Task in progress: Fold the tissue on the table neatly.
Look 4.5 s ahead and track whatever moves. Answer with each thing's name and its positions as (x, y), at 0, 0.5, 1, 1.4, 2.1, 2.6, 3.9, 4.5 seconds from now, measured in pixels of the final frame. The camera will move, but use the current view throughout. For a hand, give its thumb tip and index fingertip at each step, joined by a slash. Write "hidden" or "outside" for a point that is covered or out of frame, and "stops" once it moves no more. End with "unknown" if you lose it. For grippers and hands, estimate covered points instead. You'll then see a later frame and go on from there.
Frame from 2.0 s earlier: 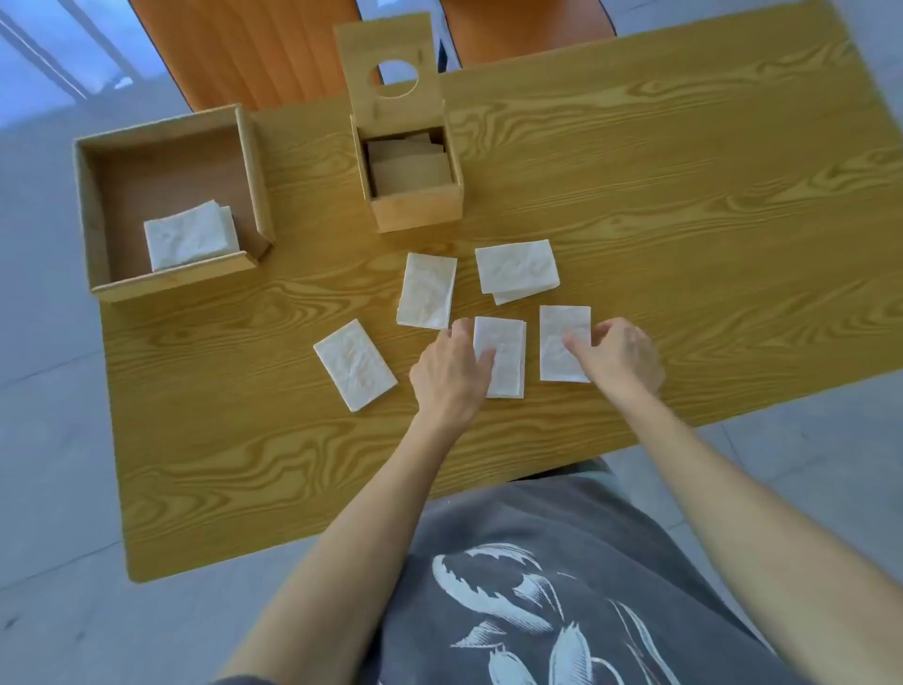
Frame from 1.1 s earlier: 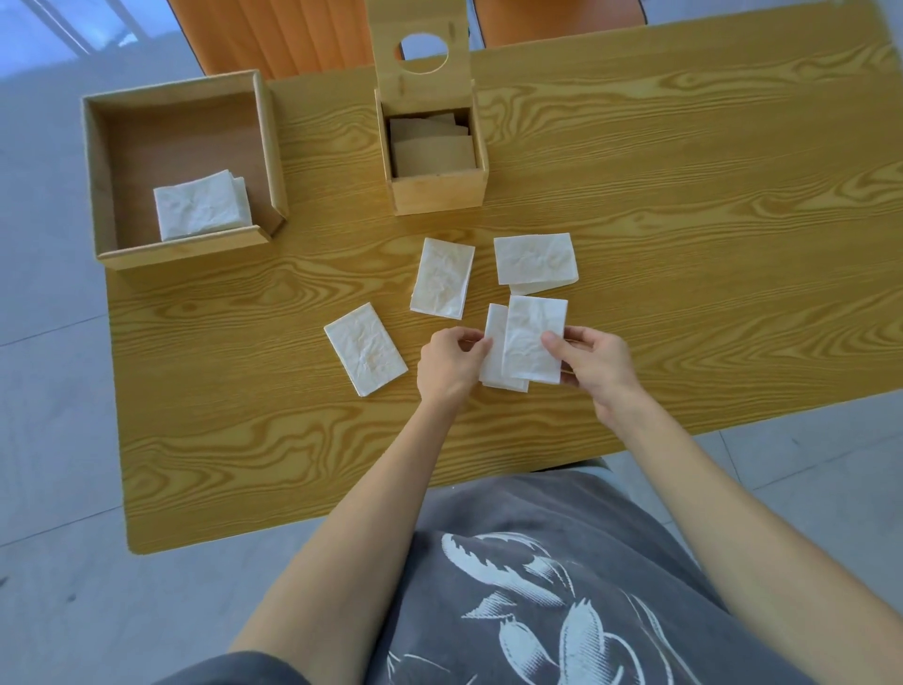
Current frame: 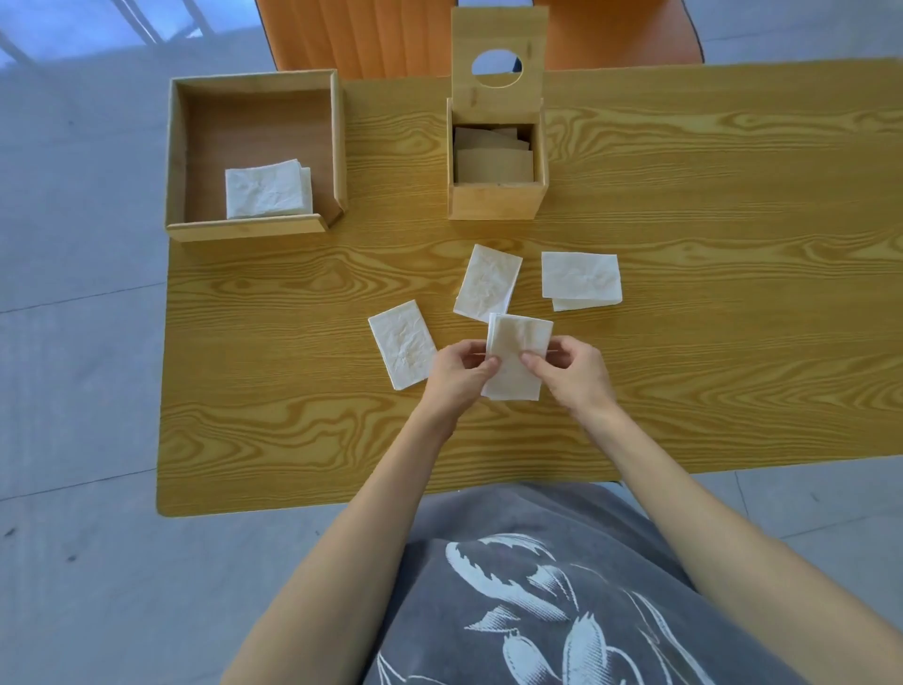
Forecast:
folded white tissue: (516, 356) (410, 345) (400, 345) (399, 352) (412, 339) (408, 330) hidden hidden
folded white tissue: (488, 282) (488, 282) (488, 282) (488, 282) (488, 282) (486, 283) (429, 341) (483, 330)
left hand: (496, 360)/(496, 350) (386, 341)/(379, 341) (379, 351)/(363, 343) (384, 351)/(367, 343) (399, 341)/(385, 330) (394, 331)/(389, 322) (400, 331)/(417, 334) (482, 341)/(460, 317)
right hand: (523, 357)/(532, 348) (417, 336)/(425, 333) (412, 332)/(429, 303) (408, 343)/(420, 328) (435, 316)/(443, 314) (483, 290)/(519, 287) (439, 345)/(446, 334) (535, 289)/(537, 285)

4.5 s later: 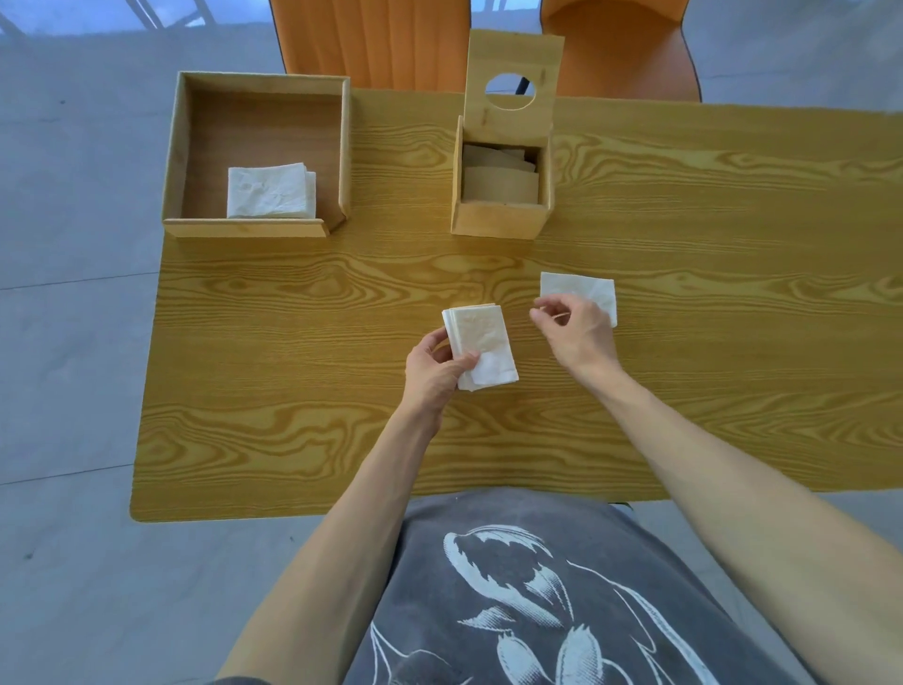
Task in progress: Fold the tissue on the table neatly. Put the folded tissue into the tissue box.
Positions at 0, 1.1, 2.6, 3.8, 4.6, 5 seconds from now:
folded white tissue: (481, 346) (508, 343) hidden hidden hidden hidden
folded white tissue: (583, 297) (584, 333) (503, 357) (485, 351) (510, 263) (512, 155)
left hand: (479, 357)/(458, 332) (507, 356)/(481, 332) (494, 350)/(475, 341) (463, 368)/(470, 340) (482, 261)/(479, 243) (483, 139)/(479, 132)
right hand: (535, 309)/(536, 305) (585, 332)/(614, 307) (521, 347)/(517, 349) (507, 357)/(506, 337) (534, 270)/(544, 242) (540, 152)/(550, 132)

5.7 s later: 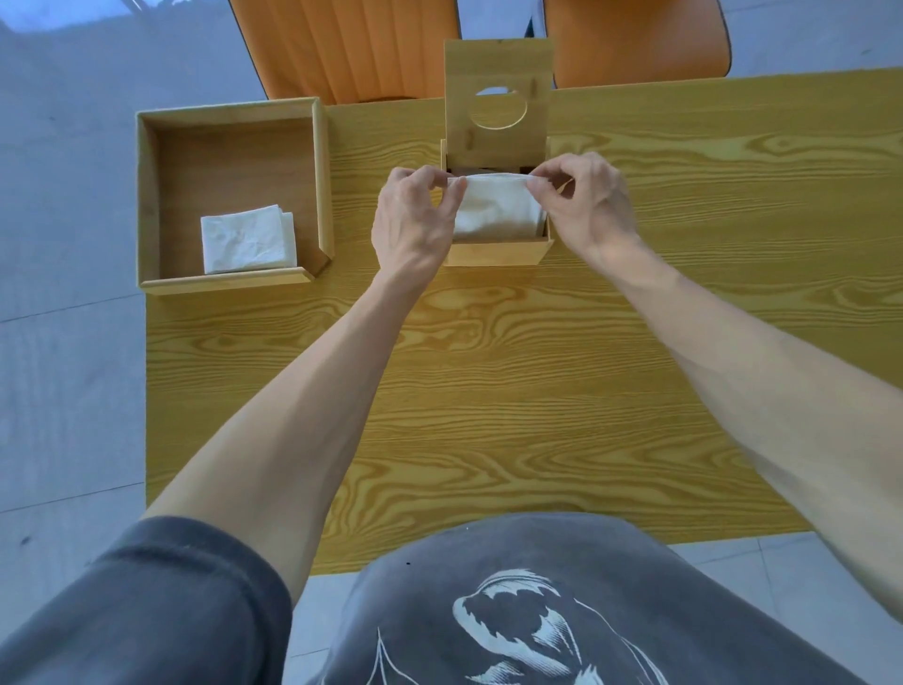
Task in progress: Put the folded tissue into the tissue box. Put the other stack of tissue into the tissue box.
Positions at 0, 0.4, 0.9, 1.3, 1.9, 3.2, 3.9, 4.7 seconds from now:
stack of white tissues: (247, 240) (247, 240) (247, 240) (247, 240) (242, 242) (230, 234) (221, 246) (305, 200)
left hand: (458, 173)/(448, 179) (457, 175)/(432, 155) (446, 210)/(428, 202) (282, 270)/(276, 281) (188, 232)/(166, 219) (218, 255)/(218, 220) (221, 270)/(217, 232) (293, 198)/(282, 169)
right hand: (530, 175)/(531, 180) (528, 174)/(536, 161) (527, 187)/(527, 177) (367, 225)/(368, 227) (284, 233)/(298, 234) (255, 243)/(246, 201) (265, 241)/(249, 216) (351, 197)/(357, 175)

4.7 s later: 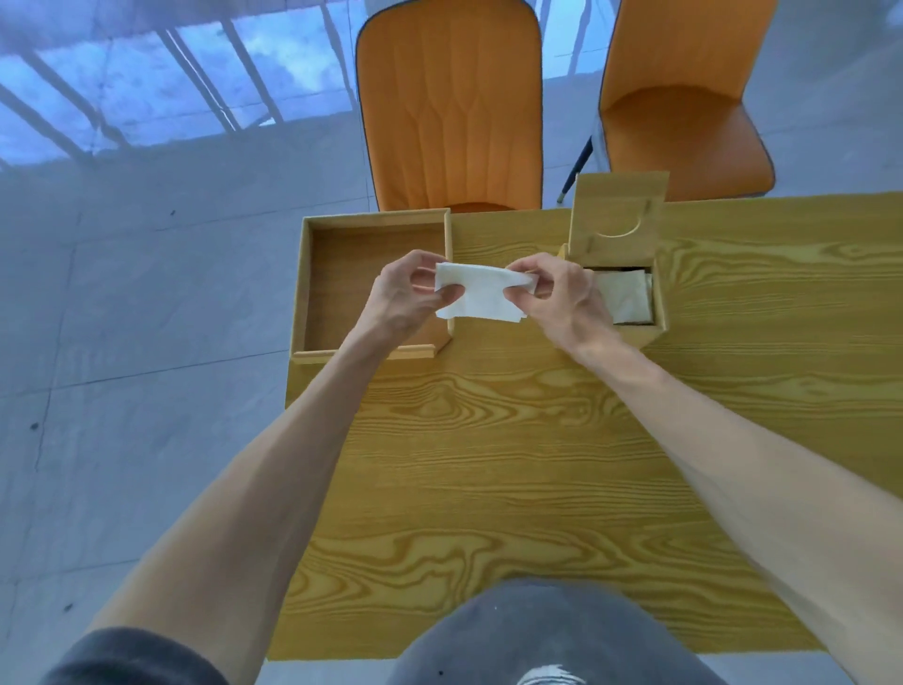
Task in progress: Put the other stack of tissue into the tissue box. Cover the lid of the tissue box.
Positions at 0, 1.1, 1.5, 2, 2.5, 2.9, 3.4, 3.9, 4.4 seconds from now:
stack of white tissues: (483, 291) (637, 291) (635, 288) (647, 287) stops
wooden tissue box lid with oval hole: (617, 220) (617, 220) (617, 220) (624, 220) (631, 250) (631, 260) (624, 280) (621, 287) (620, 288)
left hand: (462, 288)/(451, 265) (589, 273)/(577, 261) (590, 274)/(569, 232) (588, 274)/(578, 232) (571, 242)/(577, 256) (606, 250)/(574, 265) (597, 287)/(566, 284) (594, 297)/(566, 291) (591, 299)/(565, 288)
right hand: (510, 288)/(512, 271) (649, 279)/(649, 264) (643, 284)/(674, 231) (646, 280)/(662, 235) (716, 217)/(666, 254) (673, 257)/(665, 259) (665, 292)/(667, 280) (661, 298)/(664, 291) (659, 302)/(663, 290)

